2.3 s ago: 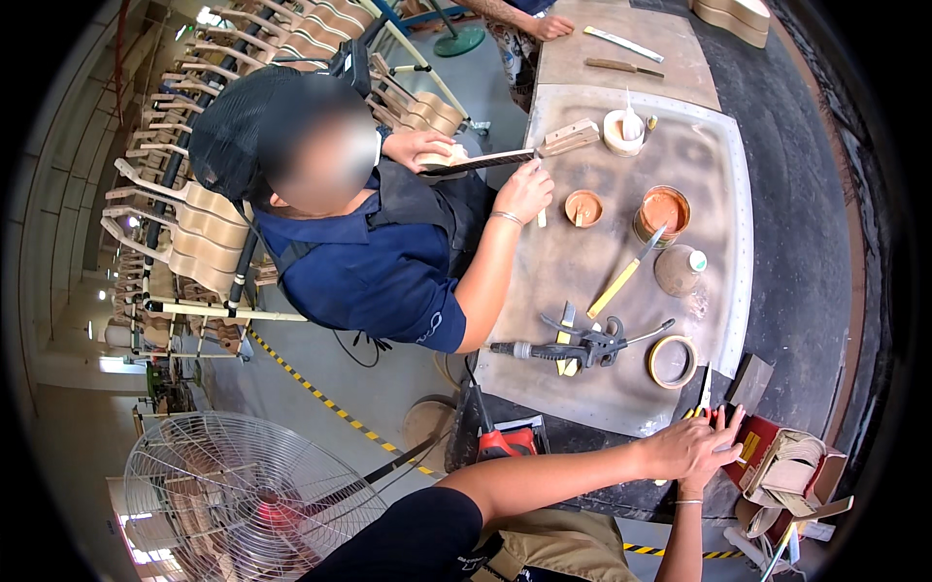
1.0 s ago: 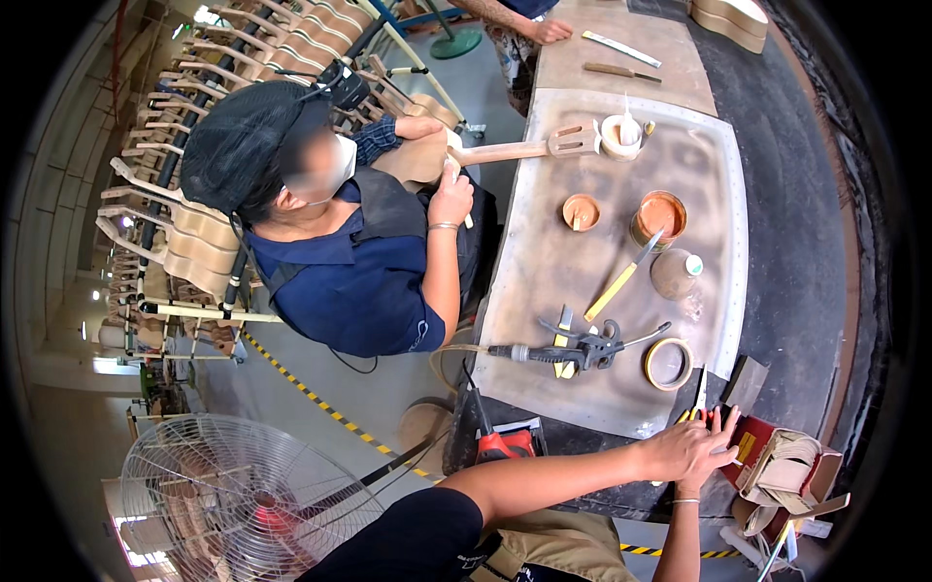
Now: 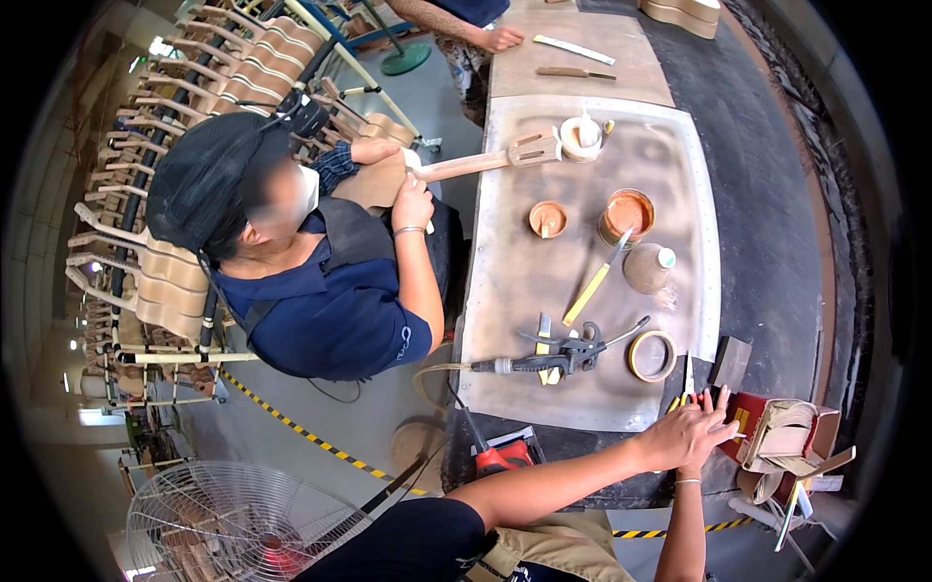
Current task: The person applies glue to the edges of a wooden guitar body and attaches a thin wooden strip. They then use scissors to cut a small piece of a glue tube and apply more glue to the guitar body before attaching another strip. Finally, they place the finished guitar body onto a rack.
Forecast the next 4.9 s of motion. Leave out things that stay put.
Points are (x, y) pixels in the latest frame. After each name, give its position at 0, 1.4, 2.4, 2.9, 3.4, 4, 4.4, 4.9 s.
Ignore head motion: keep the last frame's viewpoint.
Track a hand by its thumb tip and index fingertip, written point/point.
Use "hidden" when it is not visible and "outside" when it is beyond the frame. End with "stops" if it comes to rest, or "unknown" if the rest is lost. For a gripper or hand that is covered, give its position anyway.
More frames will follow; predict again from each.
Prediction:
left hand: (707, 441)/(730, 424) outside outside outside outside outside outside outside
right hand: (702, 411)/(724, 392) (669, 458)/(684, 435) outside outside outside outside outside outside

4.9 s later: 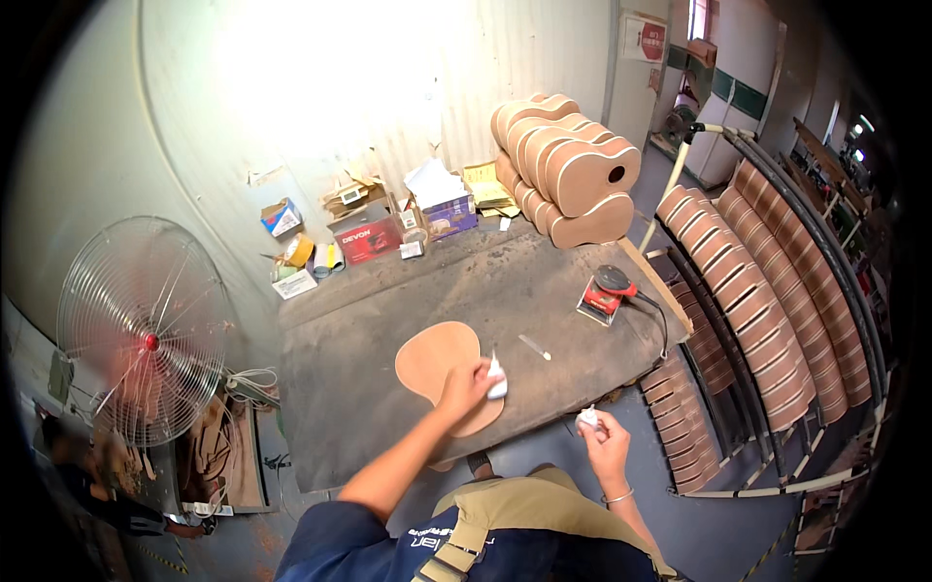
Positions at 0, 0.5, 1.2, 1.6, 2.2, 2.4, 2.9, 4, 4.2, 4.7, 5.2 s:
small white glue bottle: (588, 418) (541, 341) (484, 342) (465, 339) (466, 334) stops
small white glue bottle: (497, 380) (508, 224) hidden hidden hidden hidden hidden hidden hidden hidden hidden
small wooden guitar body: (441, 374) (441, 374) (450, 369) (446, 361) (444, 350) stops
left hand: (499, 379)/(490, 373) (509, 224)/(499, 216) (421, 366)/(412, 360) (430, 366)/(421, 352) (439, 359)/(425, 341) stops
right hand: (582, 425)/(584, 415) (543, 346)/(542, 338) (484, 347)/(481, 336) (465, 345)/(461, 335) (465, 338)/(462, 328) stops

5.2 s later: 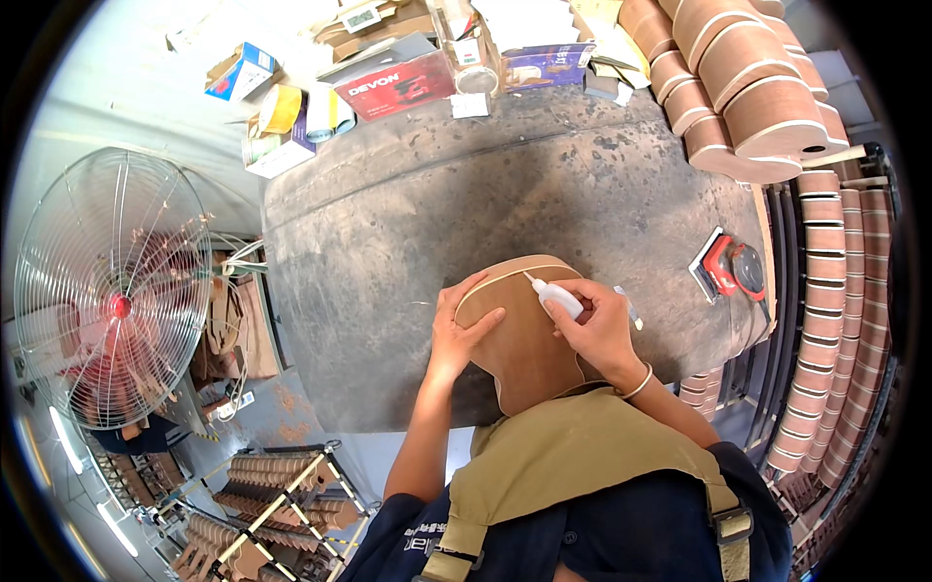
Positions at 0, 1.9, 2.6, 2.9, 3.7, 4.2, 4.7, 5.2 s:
small white glue bottle: (558, 298) (586, 294) (571, 298) (543, 299) (535, 302) (540, 301) (556, 294) (575, 290)
right hand: (551, 304)/(552, 289) (579, 299)/(578, 287) (563, 302)/(564, 292) (536, 305)/(537, 293) (528, 304)/(530, 292) (532, 304)/(533, 292) (549, 300)/(550, 288) (568, 295)/(568, 287)

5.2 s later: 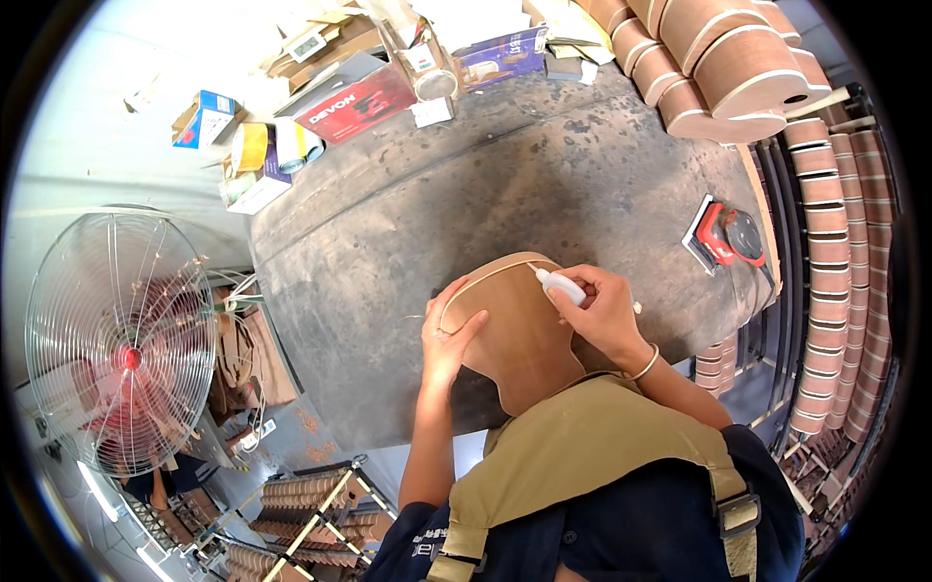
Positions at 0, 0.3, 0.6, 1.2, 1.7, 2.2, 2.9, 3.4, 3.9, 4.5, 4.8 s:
small white glue bottle: (561, 285) (570, 285) (575, 278) (572, 200) (574, 182) stops
roll of beige masking tape: (435, 87) (435, 87) (435, 87) (435, 87) (442, 87) (473, 185) (488, 304) (530, 356) (522, 330) (531, 320) (533, 331)
left hand: (482, 316)/(462, 281) (480, 316)/(461, 281) (479, 314)/(459, 279) (486, 310)/(465, 281) (489, 308)/(466, 279) (476, 276)/(450, 247) (509, 331)/(508, 326) (544, 371)/(543, 363) (515, 289)/(530, 297) (515, 285)/(536, 289) (515, 292)/(538, 303)
right hand: (554, 291)/(554, 282) (561, 290)/(562, 281) (570, 281)/(570, 269) (593, 213)/(582, 185) (470, 104)/(461, 100) (505, 210)/(492, 203) (519, 286)/(495, 250) (539, 324)/(536, 320) (493, 235)/(496, 231) (493, 249)/(498, 255) (499, 251)/(499, 261)

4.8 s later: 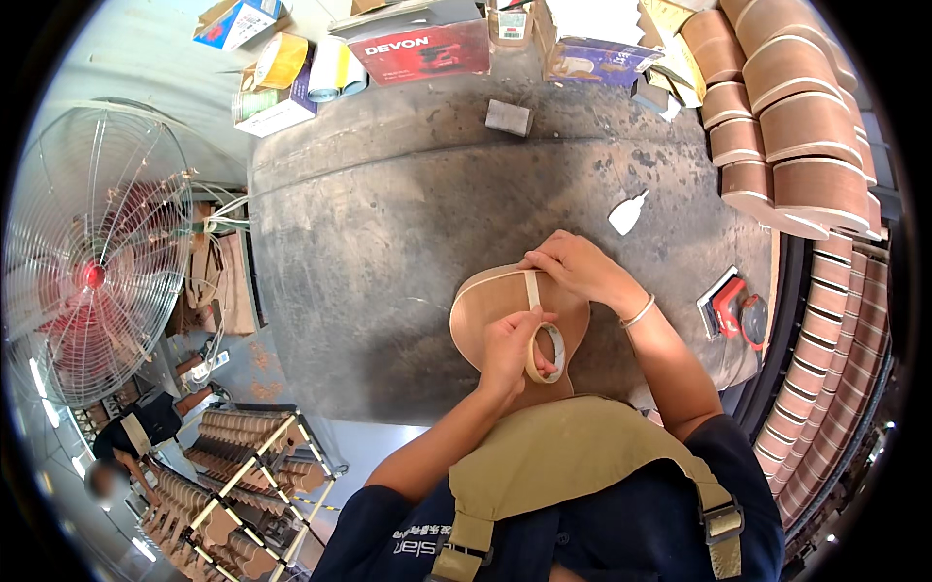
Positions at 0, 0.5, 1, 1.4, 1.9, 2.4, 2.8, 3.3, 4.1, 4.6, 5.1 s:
roll of beige masking tape: (546, 354) (545, 362) (538, 368) (532, 373) (525, 369) (525, 342) (530, 346) (538, 353) (549, 374) (558, 389) (553, 381)
left hand: (536, 307)/(553, 323) (533, 314)/(548, 329) (582, 350)/(577, 355) (545, 340)/(551, 352) (531, 336)/(541, 335) (519, 290)/(541, 312) (522, 297)/(543, 316) (526, 311)/(542, 329) (584, 360)/(588, 374) (559, 367)/(574, 363) (562, 343)/(570, 348)
right hand: (532, 259)/(525, 267) (524, 288)/(519, 272) (520, 301)/(516, 274) (539, 281)/(532, 275) (534, 319)/(534, 316) (511, 262)/(513, 257) (509, 272)/(511, 274) (511, 285)/(509, 278) (528, 285)/(518, 261) (553, 356)/(553, 347) (555, 297)/(556, 293)

